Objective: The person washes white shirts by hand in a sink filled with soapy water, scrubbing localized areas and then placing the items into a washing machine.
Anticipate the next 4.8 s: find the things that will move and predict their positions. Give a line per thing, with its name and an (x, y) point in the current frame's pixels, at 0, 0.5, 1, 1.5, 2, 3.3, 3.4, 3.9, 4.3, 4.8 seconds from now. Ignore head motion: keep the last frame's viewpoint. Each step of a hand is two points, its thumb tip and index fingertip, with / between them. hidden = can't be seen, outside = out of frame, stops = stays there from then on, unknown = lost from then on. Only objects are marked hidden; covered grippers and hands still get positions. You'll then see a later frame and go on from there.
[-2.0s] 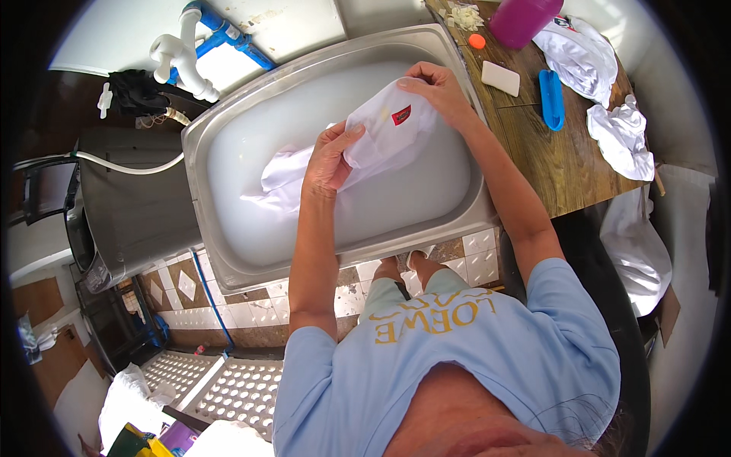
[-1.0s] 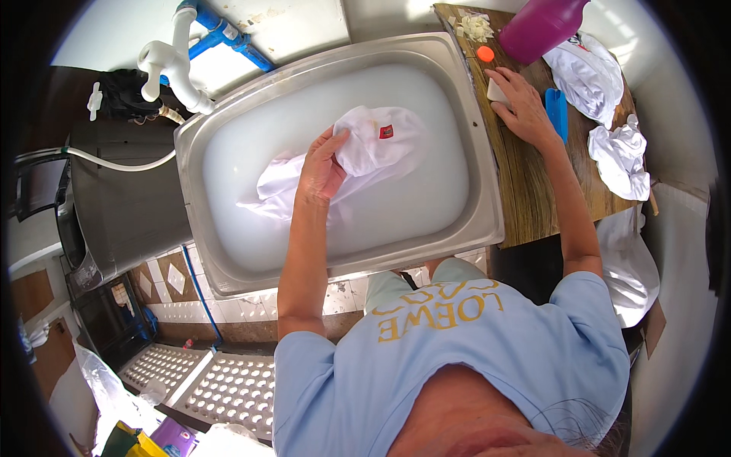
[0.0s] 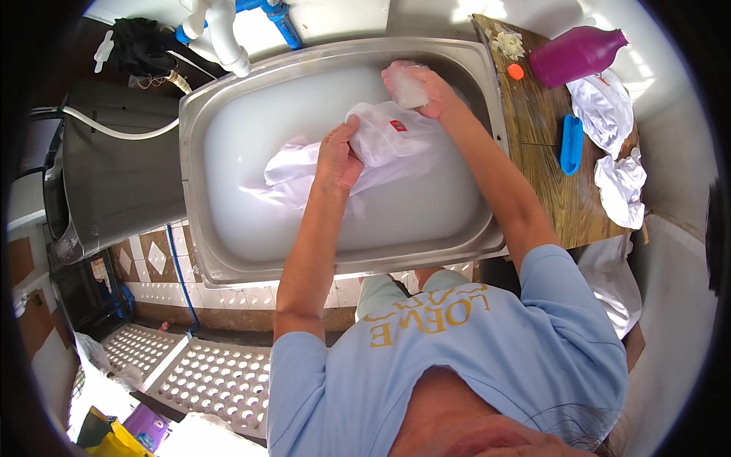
white shirt with red label: (368, 151) (321, 170) (380, 153) (372, 146) (363, 160) (359, 161) (362, 162) (370, 146) (346, 149) (363, 160)
white soap bar: (409, 88) (349, 104) (519, 89) (531, 119) stops
left hand: (353, 115)/(366, 115) (357, 124)/(373, 116) (364, 112)/(380, 110) (369, 84)/(366, 97) (423, 92)/(410, 101) (410, 81)/(403, 86) (411, 81)/(404, 86) (411, 68)/(392, 91) (447, 101)/(428, 105) (414, 81)/(409, 83)
right hand: (398, 69)/(391, 68) (337, 106)/(341, 96) (497, 81)/(500, 73) (407, 82)/(404, 93) (418, 88)/(396, 92) (422, 83)/(402, 92) (420, 81)/(400, 90) (442, 76)/(417, 89) (441, 90)/(419, 97) (422, 80)/(400, 84)

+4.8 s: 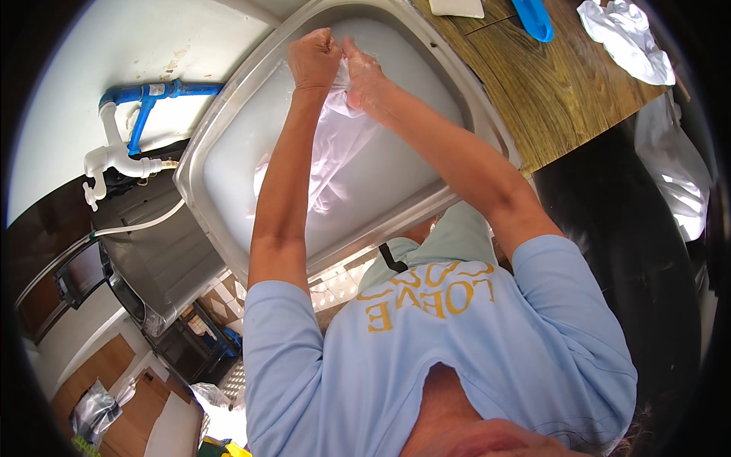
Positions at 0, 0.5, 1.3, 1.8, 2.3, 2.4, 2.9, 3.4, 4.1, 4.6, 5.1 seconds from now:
white shirt with red label: (337, 137) (310, 138) (337, 139) (341, 126) (332, 123) (328, 126) (332, 129) (336, 138) (330, 132) (348, 114) (342, 122)
small piece of yellowish tape: hidden hidden hidden hidden (339, 64) (331, 67) (317, 73) (320, 85) (292, 81) outside outside
left hand: (335, 43)/(330, 47) (384, 36)/(372, 51) (325, 47)/(321, 54) (309, 36)/(308, 68) (308, 63)/(308, 74) (290, 65)/(293, 74) (304, 74)/(293, 65) (320, 84)/(320, 71) (296, 82)/(292, 81) outside outside
right hand: (348, 35)/(333, 51) (367, 30)/(350, 41) (343, 40)/(343, 63) (356, 25)/(343, 50) (328, 24)/(332, 55) (322, 36)/(327, 55) (327, 56)/(326, 61) (330, 66)/(318, 50) (338, 56)/(320, 39) (377, 63)/(358, 55) (362, 61)/(343, 57)

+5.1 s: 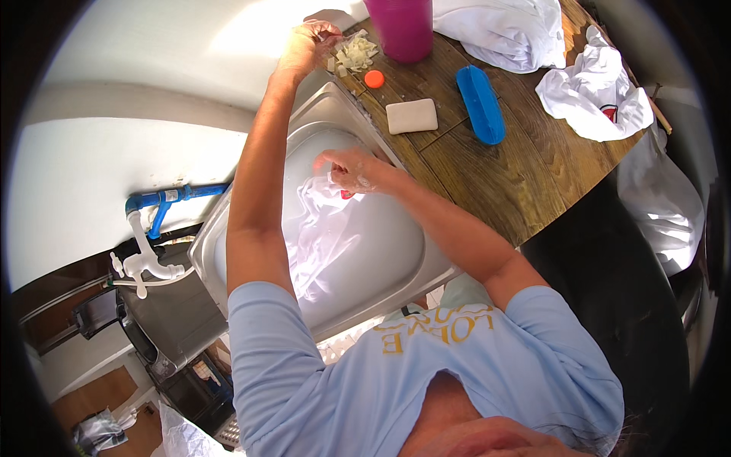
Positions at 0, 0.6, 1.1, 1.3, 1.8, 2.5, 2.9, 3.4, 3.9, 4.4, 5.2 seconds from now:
white shirt with red label: (322, 228) (313, 223) (307, 241) (315, 238) (341, 231) (324, 220) (330, 198) (326, 207) (359, 281) (396, 217) (392, 220)
blue scrub brush: (481, 104) (481, 104) (481, 104) (481, 104) (481, 104) (481, 104) (481, 104) (481, 104) (481, 104) (481, 104) (476, 139)
left hand: (341, 35)/(342, 33) (288, 178)/(296, 181) (300, 204)/(299, 199) (302, 201)/(305, 194) (337, 207)/(344, 194) (392, 123)/(389, 111) (408, 120)/(406, 113) (413, 128)/(407, 123) (325, 247)/(353, 214) (482, 167)/(472, 144) (492, 192)/(454, 122)
right hand: (337, 173)/(322, 167) (342, 174)/(321, 160) (327, 184)/(334, 189) (333, 184)/(343, 189) (360, 168)/(365, 174) (384, 150)/(344, 149) (397, 142)/(361, 136) (386, 148)/(357, 139) (452, 249)/(440, 252) (508, 131)/(521, 109) (467, 158)/(488, 132)

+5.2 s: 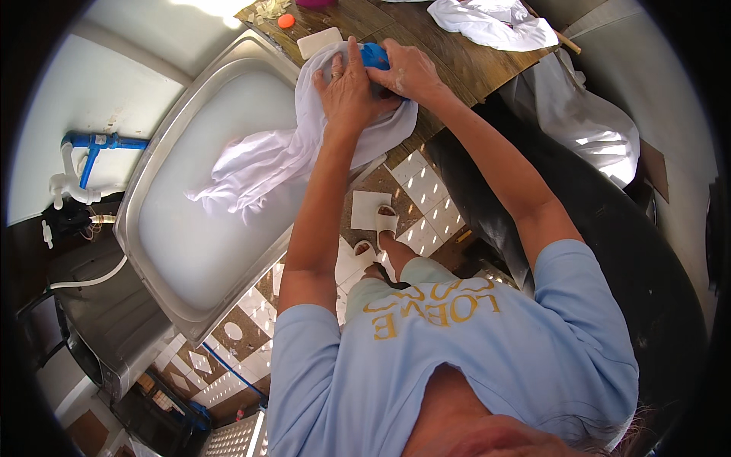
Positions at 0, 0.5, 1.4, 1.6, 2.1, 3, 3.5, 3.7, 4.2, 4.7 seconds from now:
white shirt with red label: (303, 143) (309, 142) (313, 134) (315, 136) (322, 129) (314, 136) (322, 130) (312, 136) (314, 137) (318, 132)
blue scrub brush: (373, 58) (381, 42) (405, 45) (390, 39) (356, 27) (360, 86) (360, 33) (355, 52) (361, 86) (355, 42)
left hand: (398, 102)/(349, 41) (411, 97)/(363, 34) (391, 100)/(391, 93) (390, 116)/(393, 107) (396, 123)/(399, 112) (395, 126)/(398, 117) (409, 121)/(411, 114) (403, 121)/(407, 112) (402, 123)/(408, 116) (409, 125)/(416, 116)
right hand: (366, 72)/(385, 52) (363, 46)/(388, 34) (388, 48)/(405, 39) (383, 57)/(400, 41) (350, 45)/(361, 24) (357, 95)/(370, 67) (356, 51)/(373, 28) (352, 71)/(371, 45) (360, 101)/(372, 72) (351, 59)/(371, 37)

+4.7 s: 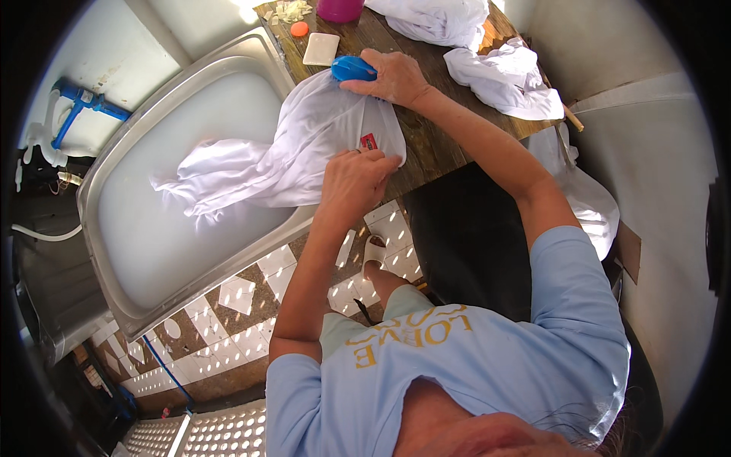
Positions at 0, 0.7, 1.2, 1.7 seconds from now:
blue scrub brush: (355, 71) (349, 70) (364, 64) (338, 111)
left hand: (386, 171)/(395, 163) (376, 167)/(377, 149) (378, 165)/(385, 155) (375, 166)/(377, 161)
right hand: (346, 87)/(373, 69) (333, 79)/(358, 74) (351, 82)/(377, 73) (335, 117)/(358, 91)

